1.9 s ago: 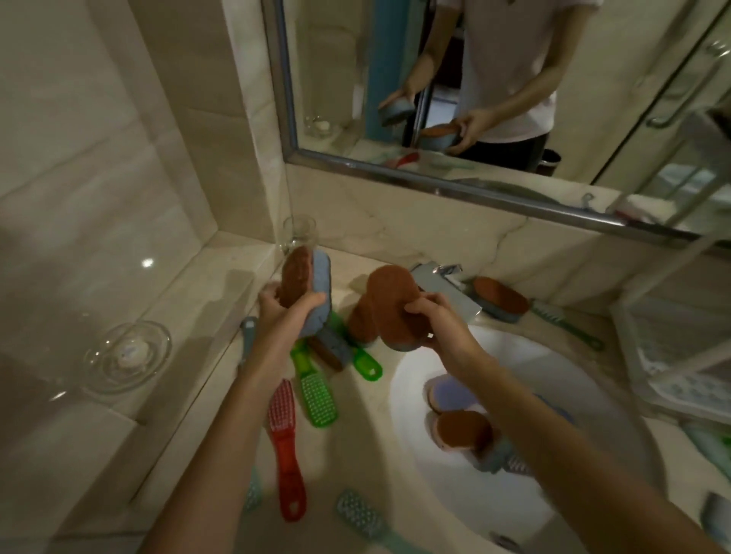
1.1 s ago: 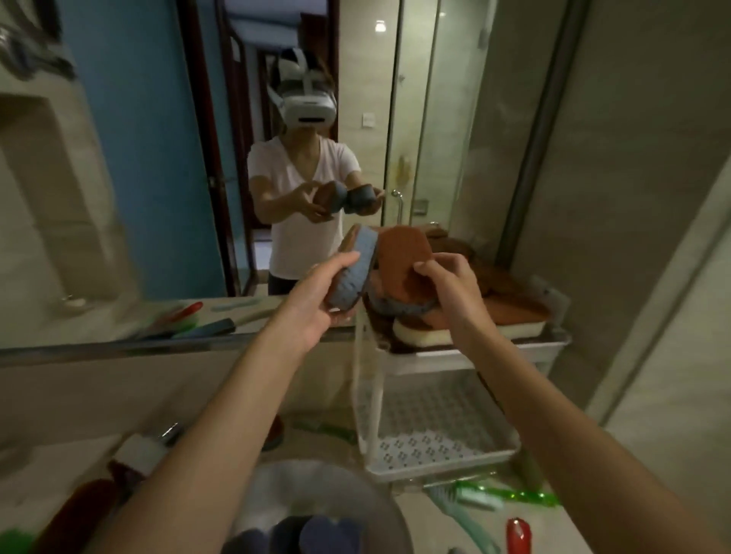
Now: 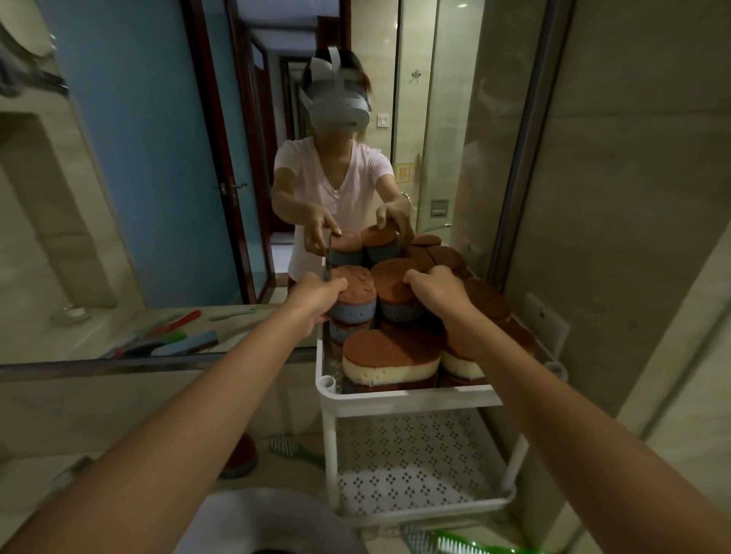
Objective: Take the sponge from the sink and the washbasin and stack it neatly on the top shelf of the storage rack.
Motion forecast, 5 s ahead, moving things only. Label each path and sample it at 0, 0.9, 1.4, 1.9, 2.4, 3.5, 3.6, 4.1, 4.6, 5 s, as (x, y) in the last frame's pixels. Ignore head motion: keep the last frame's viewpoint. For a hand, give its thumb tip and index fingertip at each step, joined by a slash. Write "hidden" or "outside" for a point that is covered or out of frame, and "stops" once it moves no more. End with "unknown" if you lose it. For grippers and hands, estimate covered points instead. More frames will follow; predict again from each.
blue sponge with brown top: outside outside outside outside outside outside outside (341, 271) (389, 260) (383, 262)
blue sponge with brown top: (22, 552) (22, 552) (22, 552) (22, 552) (25, 547) (34, 414) (85, 380) (422, 261) (450, 273) (441, 284)
left hand: (343, 276)/(333, 282) (342, 274)/(336, 282) (188, 334)/(200, 346) outside outside outside (2, 386)/outside (329, 238)/(314, 242) (374, 232)/(367, 240) (368, 239)/(358, 245)
right hand: (406, 268)/(412, 282) (404, 276)/(394, 268) (266, 328)/(266, 294) outside outside (5, 446)/(44, 416) (65, 408)/(99, 375) (428, 272)/(456, 260) (464, 270)/(467, 264) (453, 275)/(459, 279)

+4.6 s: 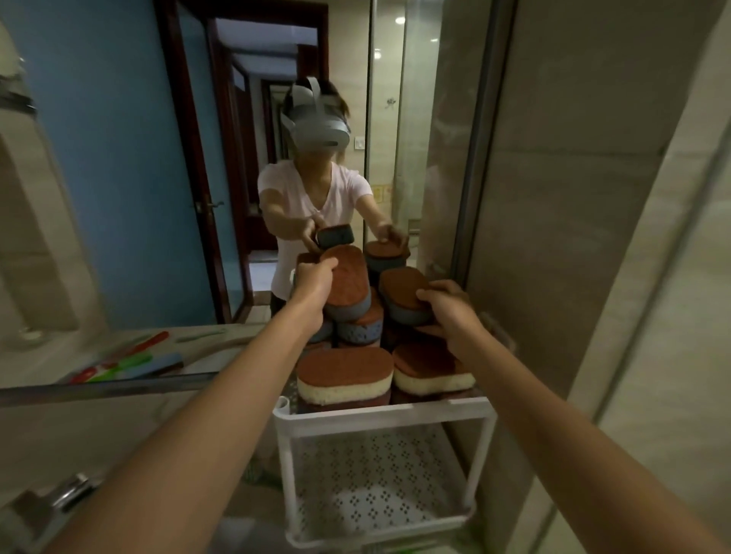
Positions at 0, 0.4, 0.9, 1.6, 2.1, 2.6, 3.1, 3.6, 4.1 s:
blue sponge with brown top: (346, 281) (342, 283) (369, 266) (446, 294) (439, 298) stops
left hand: (333, 254)/(328, 262) (327, 261)/(320, 267) (351, 241)/(339, 231) (407, 316)/(400, 288) (404, 320)/(398, 291) (403, 294)/(397, 284) (156, 383)/(171, 390) outside outside/(139, 541)
right hand: (417, 291)/(421, 284) (407, 295)/(413, 299) (408, 273)/(409, 244) (445, 292)/(452, 272) (431, 308)/(433, 295) (435, 318)/(427, 293) (209, 443)/(198, 423) outside/(163, 528) (177, 505)/(201, 464)

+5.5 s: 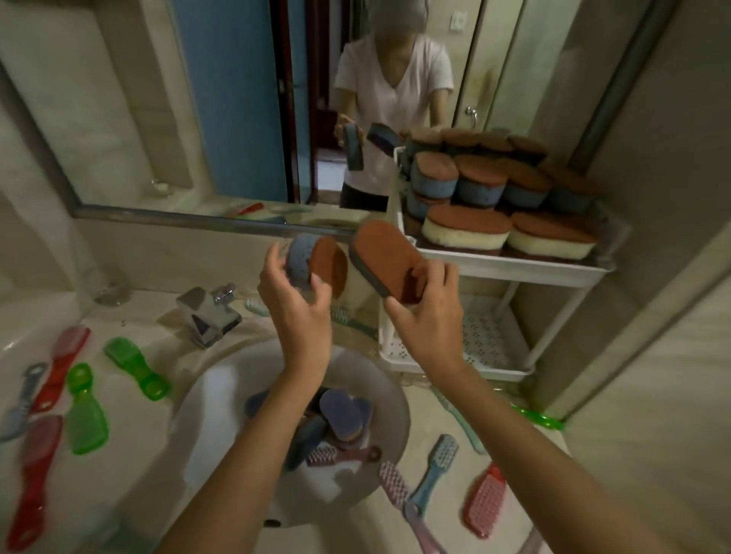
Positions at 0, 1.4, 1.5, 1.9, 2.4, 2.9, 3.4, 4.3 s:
blue sponge with brown top: (316, 265) (470, 208) (469, 207) (467, 206) (474, 206) (479, 208) (469, 208) (469, 208)
blue sponge with brown top: (388, 262) (568, 206) (564, 215) (558, 213) (551, 215) (554, 214) (561, 212) (561, 212)
left hand: (314, 274)/(275, 238) (476, 229)/(445, 174) (475, 229)/(445, 173) (477, 227)/(448, 180) (481, 231)/(463, 167) (498, 224)/(499, 181) (462, 148)/(445, 134) (450, 166)/(445, 159)
right hand: (388, 298)/(412, 276) (592, 220)/(581, 181) (589, 228)/(576, 189) (579, 226)/(568, 187) (563, 230)/(567, 185) (535, 224)/(543, 190) (565, 167)/(560, 161) (537, 176)/(542, 173)

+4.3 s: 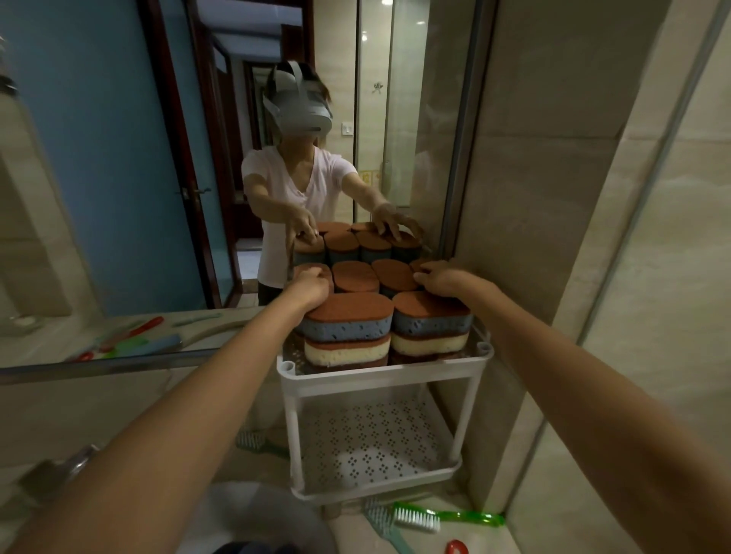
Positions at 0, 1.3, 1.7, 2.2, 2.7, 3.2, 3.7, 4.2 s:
blue sponge with brown top: hidden outside outside outside outside (132, 414) (208, 246) (297, 247)
pink sponge with brown and purple faces: hidden outside outside outside (245, 524) (203, 436) (261, 265) (358, 252)
left hand: (325, 276)/(322, 266) outside outside outside outside (163, 425)/(116, 402) (237, 247)/(201, 231) (314, 231)/(266, 221)
right hand: (409, 272)/(417, 266) outside outside outside/(274, 546) (241, 546)/(262, 510) (193, 449)/(240, 394) (264, 230)/(299, 219) (341, 212)/(362, 229)

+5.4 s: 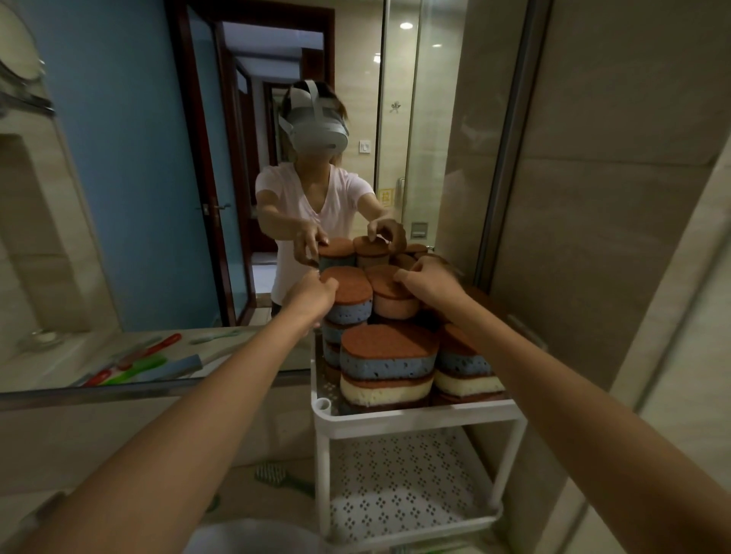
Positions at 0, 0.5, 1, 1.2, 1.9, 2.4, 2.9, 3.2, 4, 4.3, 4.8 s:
pink sponge with brown and purple faces: outside outside outside outside outside outside outside (159, 501) (349, 233) (369, 251) (364, 254)
pink sponge with brown and purple faces: outside outside outside outside outside outside outside (226, 528) (431, 256) (450, 276) (435, 285)
left hand: (331, 277)/(329, 280) (335, 277)/(338, 265) (247, 289)/(262, 299) (168, 418)/(186, 428) outside outside outside (169, 496)/(146, 490) (351, 226)/(315, 217) (367, 230)/(341, 234) (357, 234)/(340, 242)
right hand: (395, 269)/(400, 279) (384, 276)/(383, 275) (301, 292)/(297, 269) (220, 422)/(214, 397) outside outside outside (211, 529)/(206, 519) (423, 239)/(423, 244) (444, 259)/(447, 260) (434, 269)/(436, 270)

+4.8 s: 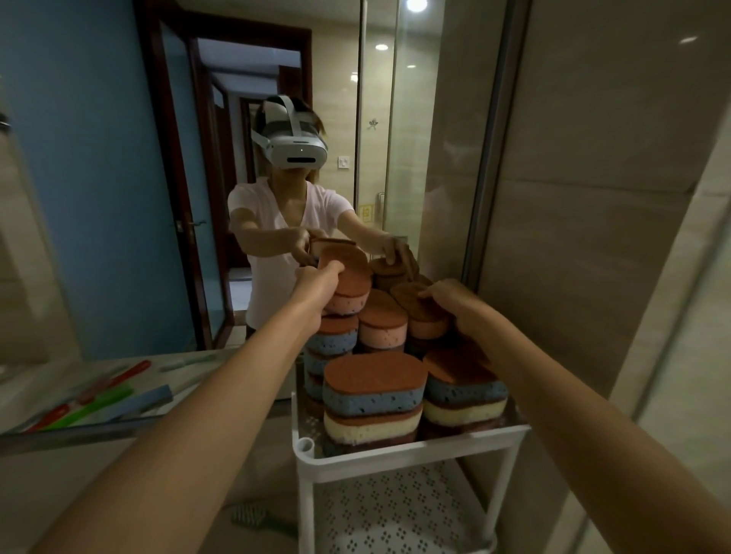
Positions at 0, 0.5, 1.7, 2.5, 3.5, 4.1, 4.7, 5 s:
pink sponge with brown and purple faces: (346, 279) (384, 251) (458, 308) (461, 321) (461, 321) (461, 321) (461, 321) hidden
pink sponge with brown and purple faces: outside outside outside outside outside outside (254, 413) (349, 338)
yellow sponge with brown and black faces: outside outside outside outside outside outside (317, 465) (433, 359)
left hand: (339, 258)/(320, 265) (385, 246)/(372, 245) (424, 306)/(417, 297) outside outside outside (277, 450)/(254, 375) (354, 373)/(341, 299)
right hand: (419, 292)/(420, 292) (429, 270)/(428, 244) (448, 319)/(449, 291) outside/(159, 541) outside outside (310, 513)/(323, 440) (419, 397)/(428, 330)

